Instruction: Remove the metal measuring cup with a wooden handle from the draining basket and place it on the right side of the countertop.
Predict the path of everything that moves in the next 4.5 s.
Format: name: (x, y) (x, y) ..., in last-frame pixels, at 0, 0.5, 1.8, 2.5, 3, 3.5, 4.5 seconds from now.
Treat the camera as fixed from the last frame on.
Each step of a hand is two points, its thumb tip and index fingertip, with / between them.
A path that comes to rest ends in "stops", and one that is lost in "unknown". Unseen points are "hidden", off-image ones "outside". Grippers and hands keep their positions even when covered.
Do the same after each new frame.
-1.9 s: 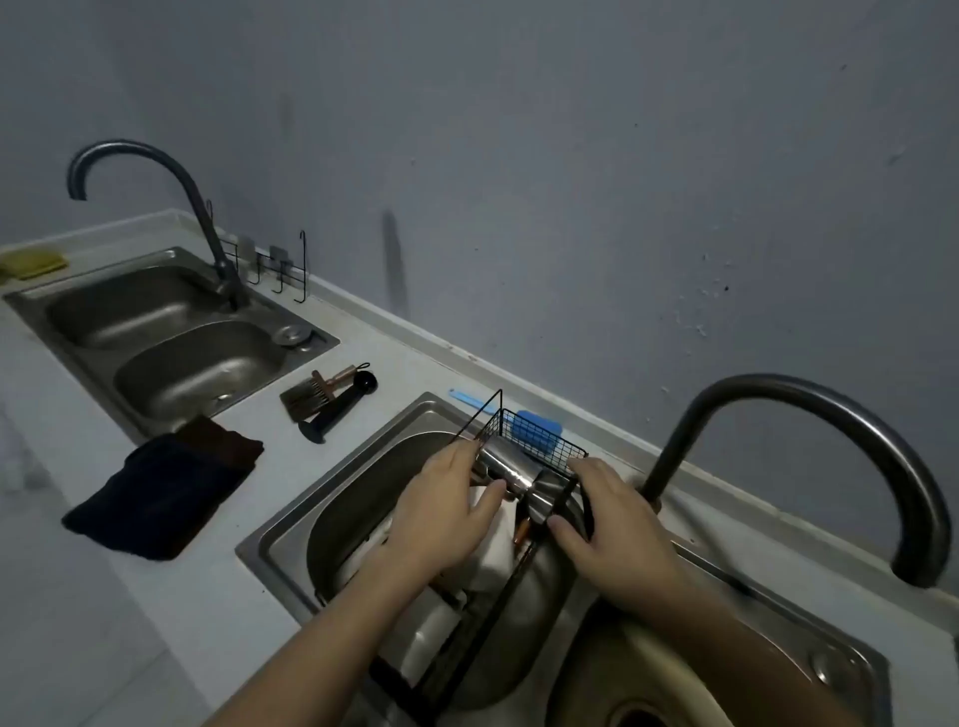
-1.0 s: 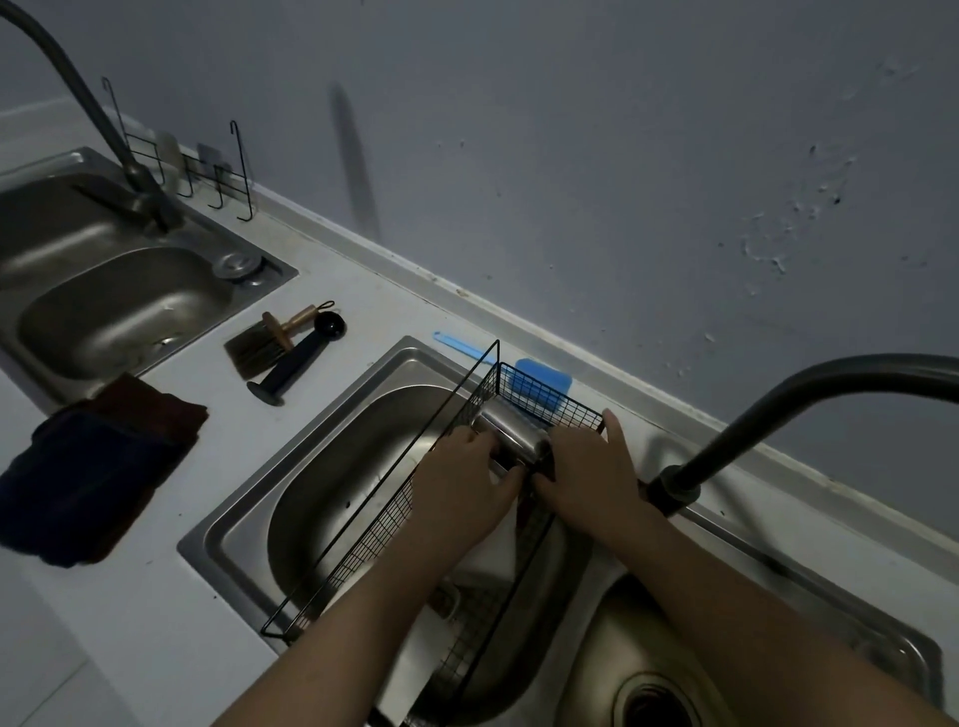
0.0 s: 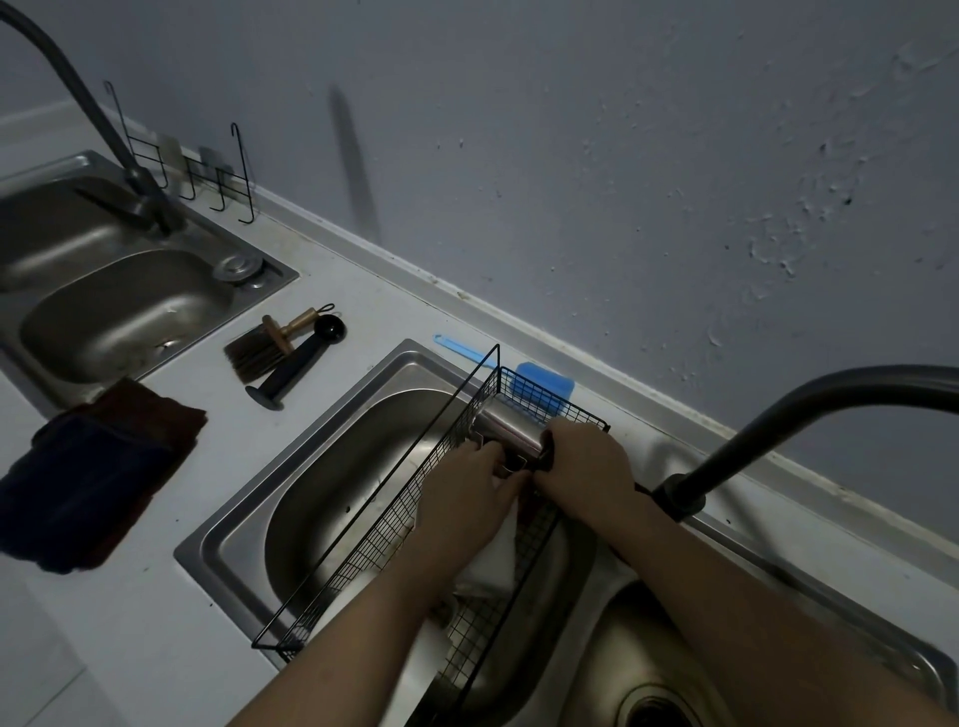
steel measuring cup with wooden handle: (517, 430) (524, 431) (476, 548) outside outside outside outside
left hand: (524, 467)/(500, 472) (526, 456)/(504, 468) (399, 498)/(410, 593) outside outside outside outside
right hand: (531, 463)/(541, 436) (563, 430)/(554, 417) (552, 440)/(511, 410) outside/(603, 542) outside unknown

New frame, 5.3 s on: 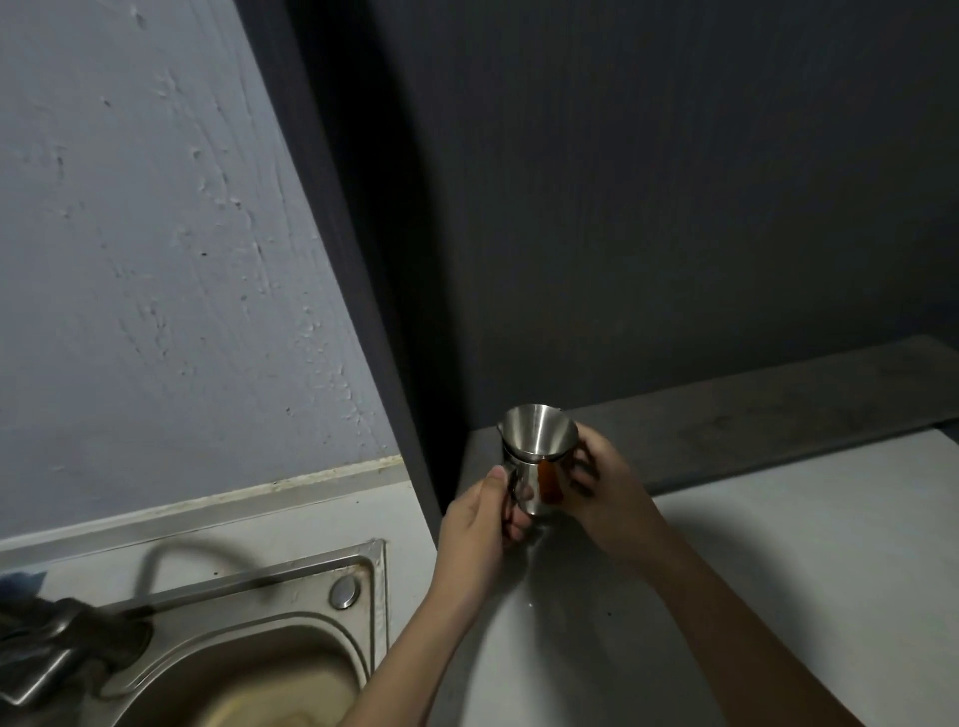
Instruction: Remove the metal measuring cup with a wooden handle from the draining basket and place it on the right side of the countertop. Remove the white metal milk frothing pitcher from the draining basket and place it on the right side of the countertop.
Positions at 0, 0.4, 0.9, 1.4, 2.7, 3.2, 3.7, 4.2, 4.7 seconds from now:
steel measuring cup with wooden handle: (538, 456) (531, 447) (531, 443) (517, 444) (504, 450) stops
left hand: (495, 466)/(520, 506) (489, 457)/(509, 491) (473, 469)/(476, 464) (496, 487)/(492, 454) (421, 676)/(350, 578) outside outside outside outside
right hand: (530, 482)/(543, 436) (526, 473)/(541, 427) (515, 475)/(538, 422) (521, 481)/(543, 440) (436, 658)/(475, 535) outside/(235, 661) outside outside outside

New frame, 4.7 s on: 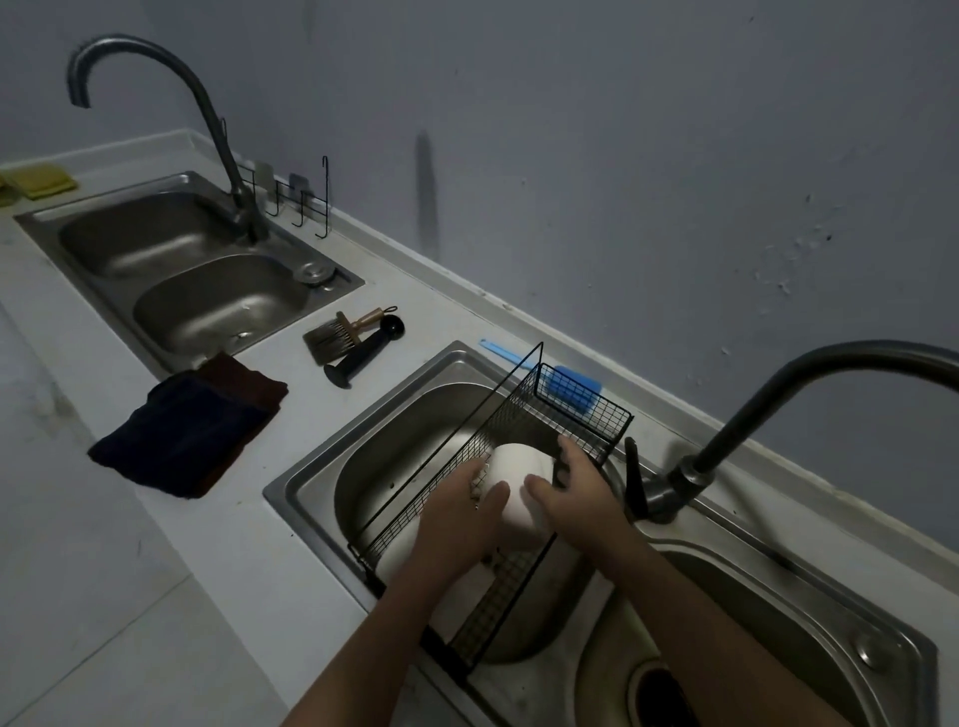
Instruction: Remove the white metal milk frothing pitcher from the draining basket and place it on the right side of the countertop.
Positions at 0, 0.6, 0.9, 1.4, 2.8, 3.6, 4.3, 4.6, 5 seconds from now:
white milk frothing pitcher: (518, 489) (516, 493) (519, 485) (529, 455) (624, 494) (853, 633) outside outside outside
left hand: (499, 486)/(486, 460) (501, 470)/(496, 470) (503, 467)/(501, 476) (519, 446)/(512, 436) (628, 549)/(591, 456) (886, 717)/(817, 571) outside outside outside
right hand: (527, 477)/(561, 434) (514, 475)/(529, 474) (512, 474)/(532, 469) (533, 463)/(544, 429) (591, 533)/(665, 455) (837, 679)/(930, 600) outside outside outside

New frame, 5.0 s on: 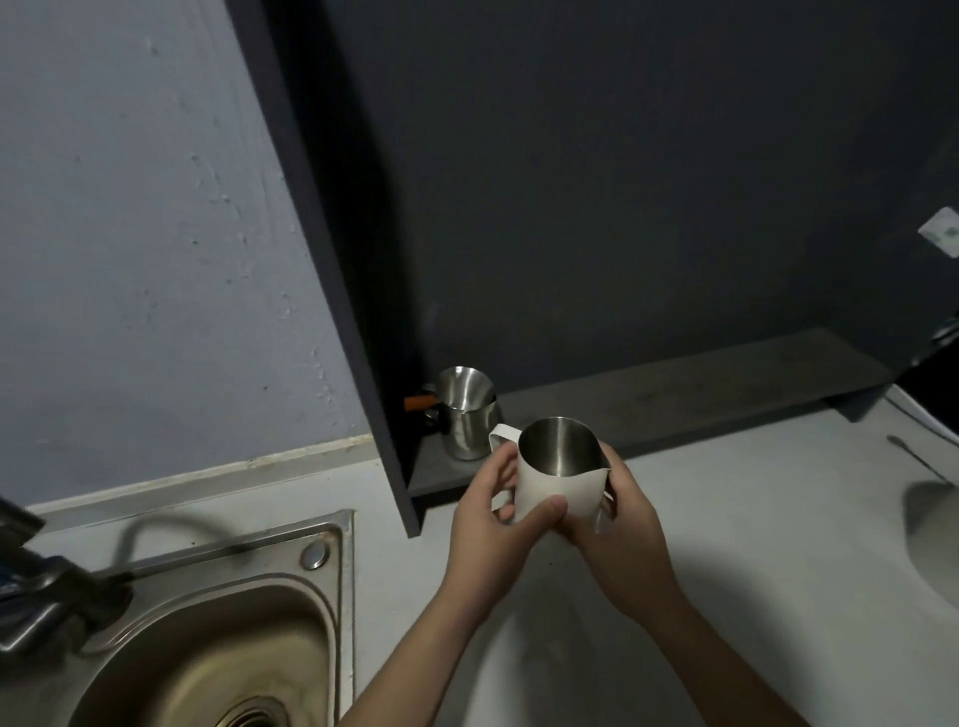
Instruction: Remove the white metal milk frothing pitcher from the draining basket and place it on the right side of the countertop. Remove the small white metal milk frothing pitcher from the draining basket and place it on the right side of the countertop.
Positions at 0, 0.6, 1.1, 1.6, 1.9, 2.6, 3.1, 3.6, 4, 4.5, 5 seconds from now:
white milk frothing pitcher: (560, 472) (567, 394) (563, 382) stops
left hand: (561, 505)/(530, 444) (565, 417)/(540, 373) (559, 400)/(543, 359) (542, 461)/(523, 420) (511, 520)/(478, 469) (236, 688)/(197, 621) outside outside outside outside outside
right hand: (540, 507)/(568, 438) (556, 422)/(575, 366) (556, 405)/(575, 356) (556, 452)/(589, 399) (512, 510)/(557, 428) (250, 663)/(289, 543) outside/(16, 668) outside outside outside outside

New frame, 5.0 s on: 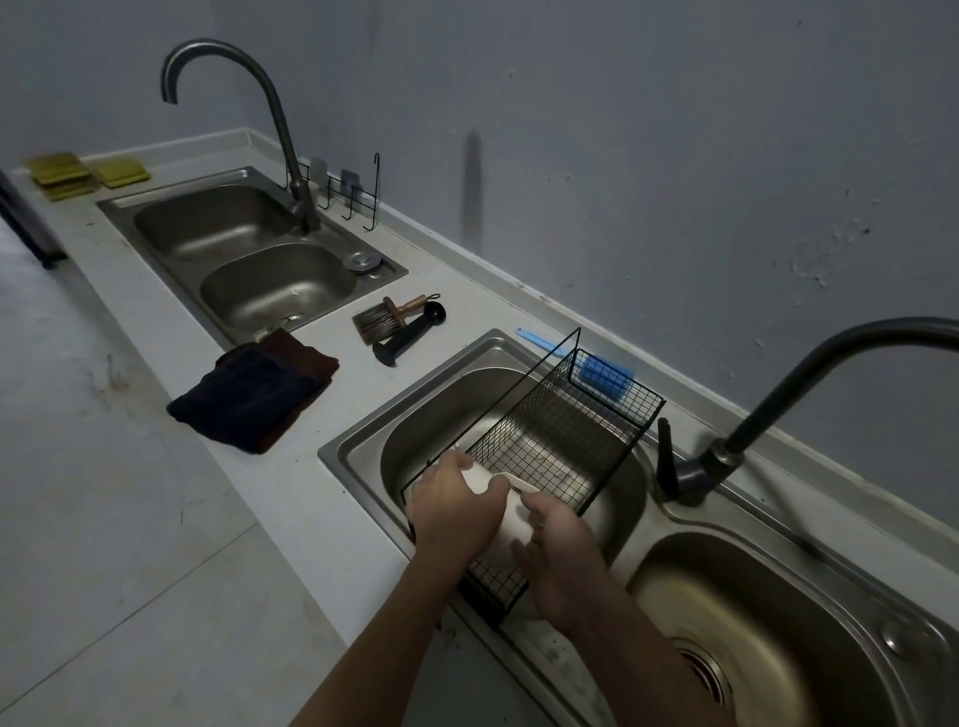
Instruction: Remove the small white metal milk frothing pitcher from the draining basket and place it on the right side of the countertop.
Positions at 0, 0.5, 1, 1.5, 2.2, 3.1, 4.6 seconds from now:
white milk frothing pitcher: (498, 510) (513, 478) (582, 436) (600, 455) (726, 524) outside outside
left hand: (498, 474)/(473, 462) (490, 457)/(476, 448) (545, 438)/(569, 452) (586, 449)/(588, 458) (739, 515)/(727, 522) outside unknown
right hand: (518, 498)/(503, 498) (555, 459)/(540, 453) (575, 464)/(548, 439) (626, 500)/(606, 475) (687, 576)/(776, 492) outside unknown

